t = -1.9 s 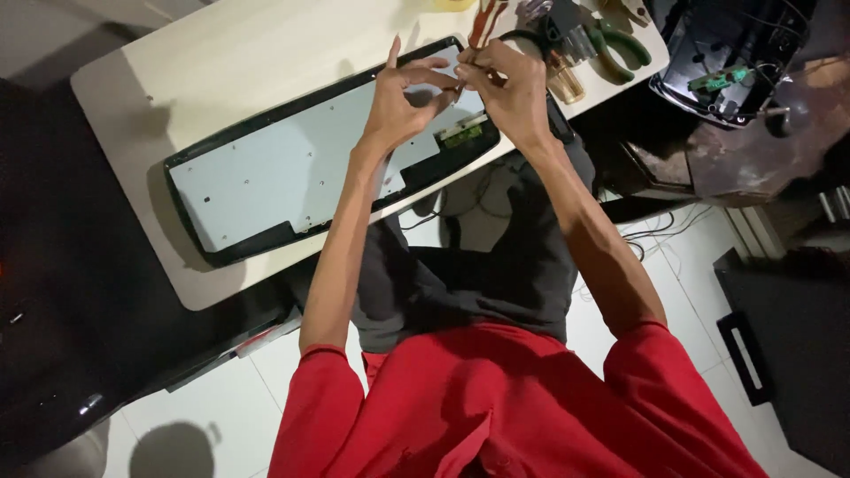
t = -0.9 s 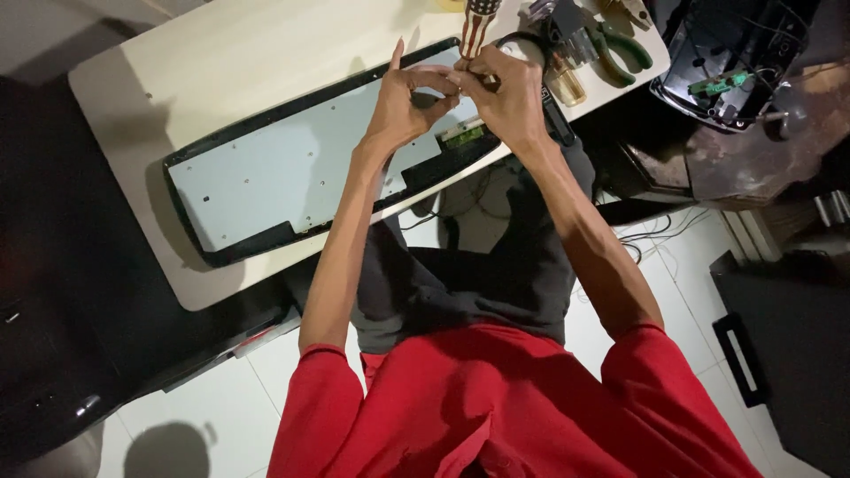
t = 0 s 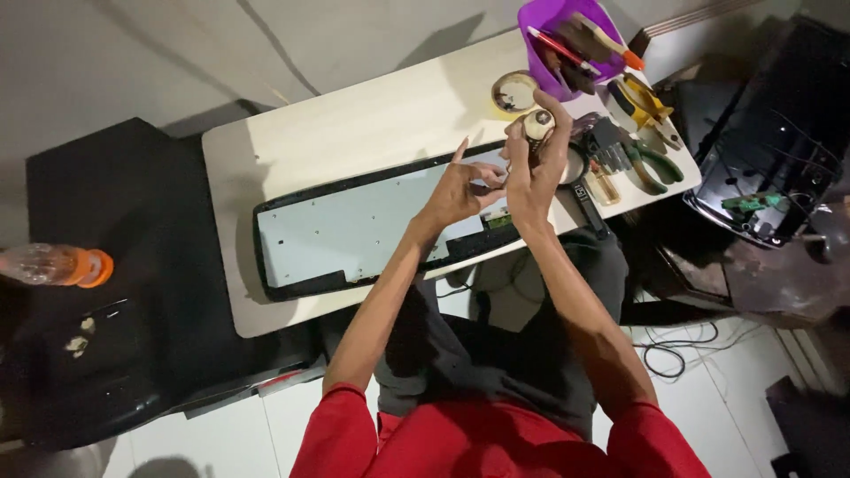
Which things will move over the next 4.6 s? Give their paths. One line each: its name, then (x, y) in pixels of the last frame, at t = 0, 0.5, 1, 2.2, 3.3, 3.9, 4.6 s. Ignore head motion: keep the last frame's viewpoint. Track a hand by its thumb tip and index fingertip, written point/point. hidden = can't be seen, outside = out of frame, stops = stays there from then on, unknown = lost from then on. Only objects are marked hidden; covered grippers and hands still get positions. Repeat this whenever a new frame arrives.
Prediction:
screwdriver with stars-and-stripes handle: (527, 143) (528, 136) (521, 143) (521, 141) (514, 142) (512, 140) (505, 146)
right hand: (521, 125)/(536, 94) (532, 115)/(520, 109) (522, 120)/(508, 143) (525, 102)/(521, 107) (502, 128)/(505, 140) (530, 97)/(508, 89) (516, 118)/(497, 111)

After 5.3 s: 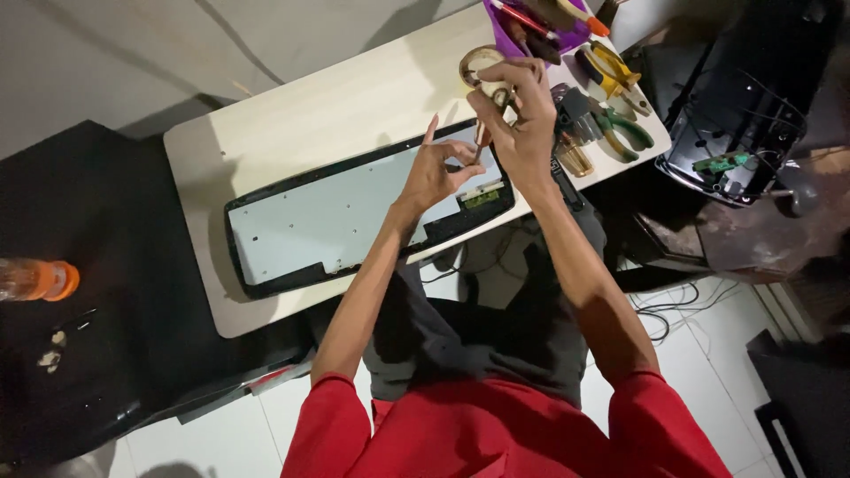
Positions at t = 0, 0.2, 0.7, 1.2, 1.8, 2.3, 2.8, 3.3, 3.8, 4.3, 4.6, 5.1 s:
screwdriver with stars-and-stripes handle: (489, 122) (495, 117) (484, 123) (498, 125) (533, 116) (611, 106) (603, 101) (510, 104) (494, 103) (487, 103) stops
left hand: (483, 174)/(473, 172) (484, 173)/(466, 169) (484, 164)/(472, 168) (476, 168)/(467, 170) (483, 166)/(468, 165) (524, 144)/(513, 150) (484, 125)/(487, 122) (447, 152)/(461, 152) (454, 157)/(466, 150) (465, 156)/(469, 147) stops
right hand: (472, 98)/(483, 80) (494, 95)/(509, 56) (467, 137)/(479, 119) (488, 149)/(488, 124) (500, 136)/(511, 135) (561, 116)/(578, 108) (558, 114)/(577, 102) (478, 124)/(496, 130) (466, 124)/(483, 116) (461, 126)/(479, 115) (461, 127)/(480, 112) (456, 125)/(477, 106)

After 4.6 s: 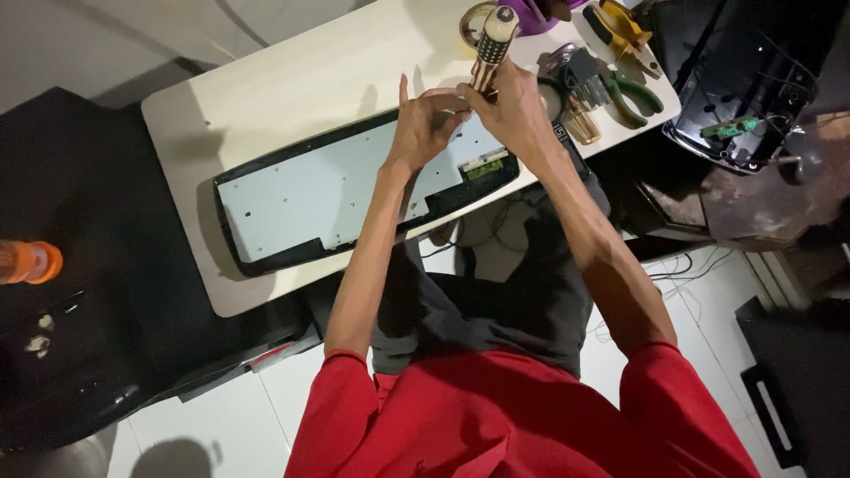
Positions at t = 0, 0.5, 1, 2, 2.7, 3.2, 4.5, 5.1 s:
right hand: (463, 89)/(484, 73) (458, 87)/(481, 67) (455, 81)/(480, 71) (465, 98)/(483, 87) (466, 96)/(481, 85) (488, 18)/(458, 18) (483, 13)/(470, 20) (477, 11)/(469, 15)

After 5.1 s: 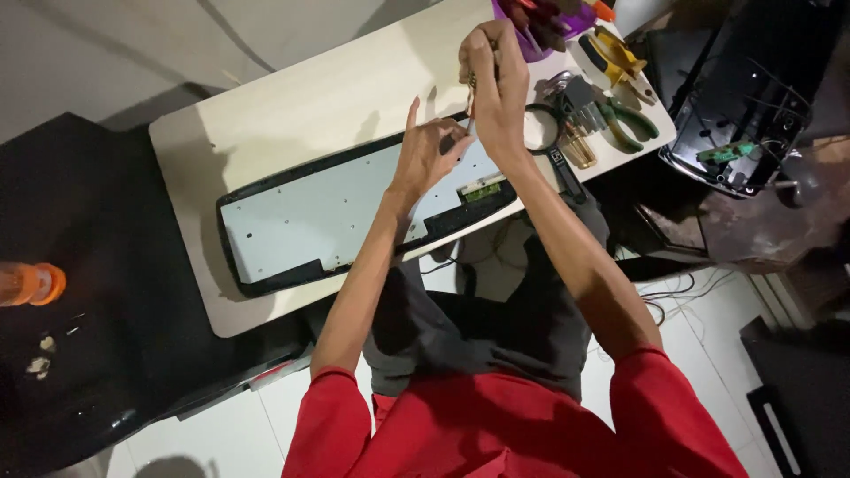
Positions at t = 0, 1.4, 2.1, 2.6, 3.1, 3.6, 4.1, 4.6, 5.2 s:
screwdriver with stars-and-stripes handle: (473, 88) (475, 89) (475, 93) (470, 88) (477, 92) (476, 89) (475, 84) (474, 83) (492, 78)
left hand: (469, 142)/(464, 143) (474, 143)/(466, 143) (472, 139)/(465, 143) (475, 136)/(475, 128) (479, 137)/(473, 135) (480, 138)/(468, 136) (475, 135)/(471, 132) (483, 136)/(469, 138) (472, 144)/(463, 144)
right hand: (476, 42)/(469, 46) (451, 60)/(456, 36) (452, 72)/(460, 45) (467, 68)/(463, 28) (469, 73)/(473, 31) (461, 75)/(470, 41) (458, 87)/(472, 34) (455, 87)/(470, 35) (469, 81)/(495, 24)

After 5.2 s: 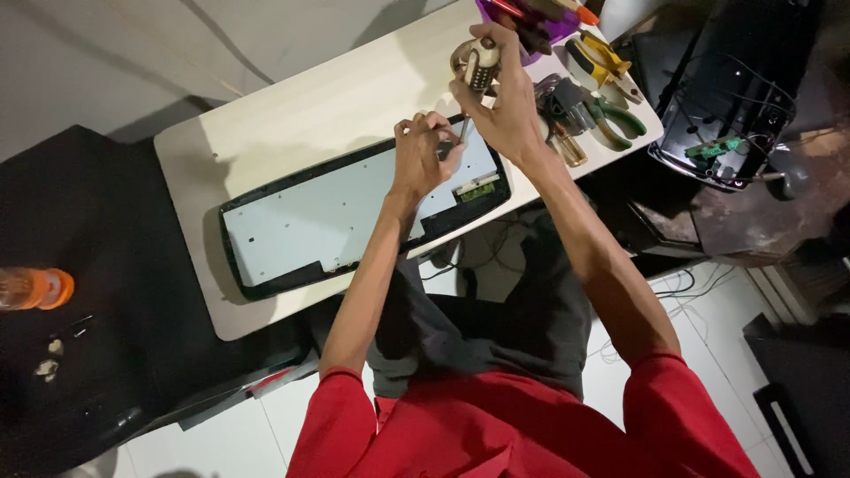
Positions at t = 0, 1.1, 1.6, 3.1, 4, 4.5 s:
screwdriver with stars-and-stripes handle: (477, 82) (549, 65) (573, 73) (441, 91) stops
left hand: (462, 148)/(454, 148) (508, 140)/(500, 139) (515, 131)/(513, 132) (430, 142)/(429, 135) stops
right hand: (455, 86)/(477, 31) (525, 81)/(543, 58) (547, 91)/(567, 72) (427, 115)/(440, 95) (411, 112)/(431, 106) (423, 87)/(426, 57)

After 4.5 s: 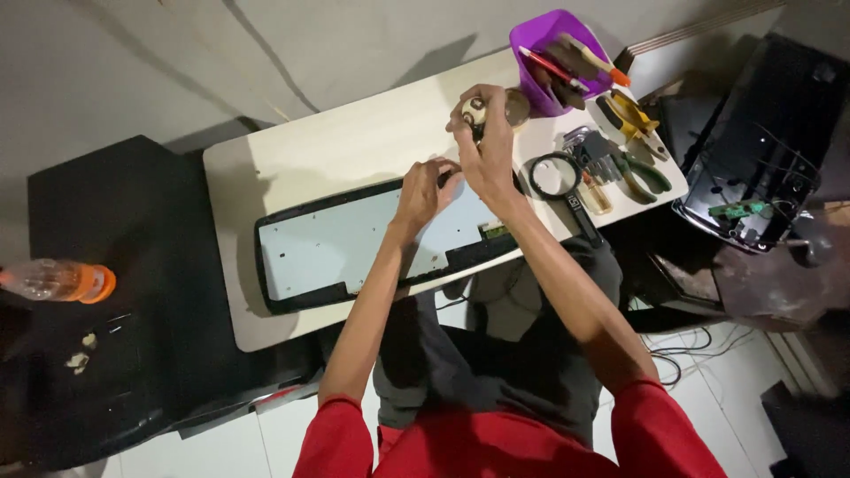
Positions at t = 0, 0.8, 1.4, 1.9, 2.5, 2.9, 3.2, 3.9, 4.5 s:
screwdriver with stars-and-stripes handle: (474, 127) (472, 132) (474, 129) (458, 138) (457, 133) (460, 140) (457, 123) (465, 135) (459, 134)
right hand: (459, 123)/(465, 96) (467, 101)/(462, 104) (457, 108)/(463, 97) (457, 105)/(453, 116) (460, 100)/(452, 108) (452, 107)/(445, 126) (445, 98)/(438, 85) (458, 98)/(454, 120) (461, 97)/(446, 110)

